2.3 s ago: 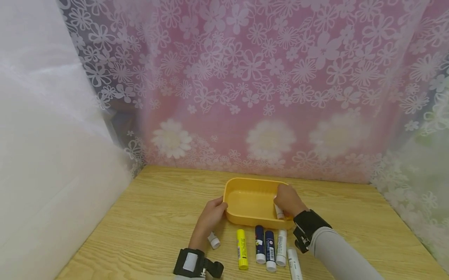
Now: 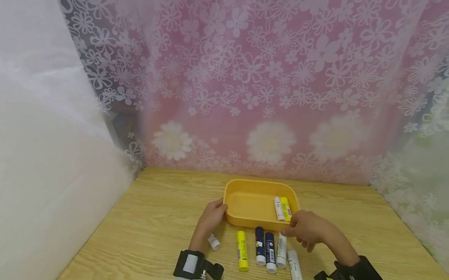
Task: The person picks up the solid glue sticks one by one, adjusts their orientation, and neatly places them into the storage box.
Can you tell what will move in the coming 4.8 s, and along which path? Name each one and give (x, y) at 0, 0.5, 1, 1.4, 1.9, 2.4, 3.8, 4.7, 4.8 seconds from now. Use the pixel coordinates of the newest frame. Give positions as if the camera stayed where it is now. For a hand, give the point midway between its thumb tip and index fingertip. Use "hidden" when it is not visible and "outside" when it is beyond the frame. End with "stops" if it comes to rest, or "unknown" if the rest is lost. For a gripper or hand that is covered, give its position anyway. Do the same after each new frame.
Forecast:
white glue stick: (295, 265) (295, 265) (295, 266) (296, 263) (300, 260) (301, 257) (301, 255) (299, 250) (297, 247)
right hand: (288, 233) (292, 247) (292, 249) (294, 250) (295, 246) (295, 244) (296, 243) (292, 238) (291, 236)

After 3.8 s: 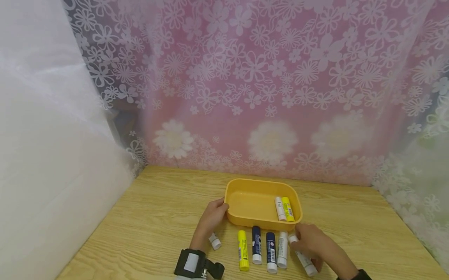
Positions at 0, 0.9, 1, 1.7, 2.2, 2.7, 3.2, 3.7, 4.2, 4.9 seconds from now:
white glue stick: (302, 256) (300, 251) (299, 248) (289, 220) (286, 212) (282, 205) (278, 205) stops
right hand: (297, 243) (293, 238) (292, 237) (285, 213) (283, 203) (282, 199) (279, 200) (279, 201) (275, 200) (275, 199)

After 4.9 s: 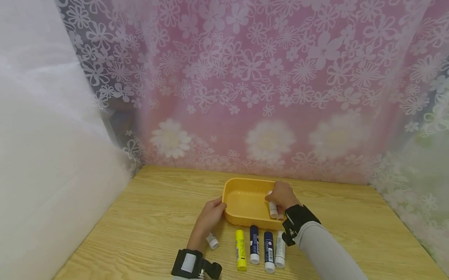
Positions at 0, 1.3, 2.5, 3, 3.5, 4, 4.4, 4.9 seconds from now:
right hand: (273, 198) (272, 195) (273, 192) (279, 183) (284, 182) (288, 193) (288, 204) (292, 223)

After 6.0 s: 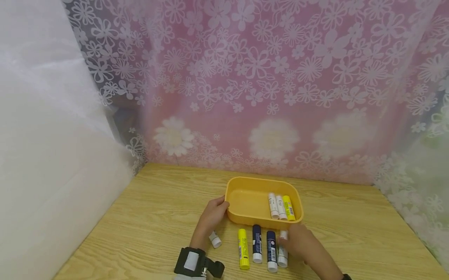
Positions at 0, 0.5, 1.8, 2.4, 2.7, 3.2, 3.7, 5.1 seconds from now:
white glue stick with greenish label: (283, 249) (285, 250) (288, 250) (289, 249) (289, 250) (291, 246) (290, 240) (274, 200)
right hand: (285, 243) (286, 242) (286, 243) (286, 242) (285, 242) (284, 239) (283, 233) (274, 195)

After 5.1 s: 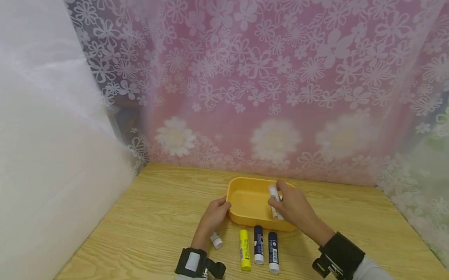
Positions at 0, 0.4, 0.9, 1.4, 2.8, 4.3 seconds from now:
white glue stick with greenish label: (276, 201) (274, 192) (274, 190) (273, 197) (268, 204) (267, 206)
right hand: (276, 195) (274, 186) (274, 186) (272, 194) (268, 196) (268, 196)

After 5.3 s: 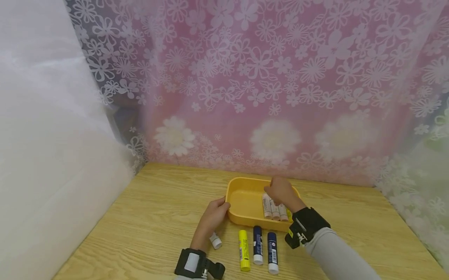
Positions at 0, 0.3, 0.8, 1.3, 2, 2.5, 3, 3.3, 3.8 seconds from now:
right hand: (272, 192) (274, 185) (290, 178) (300, 189) (297, 204) (298, 205) stops

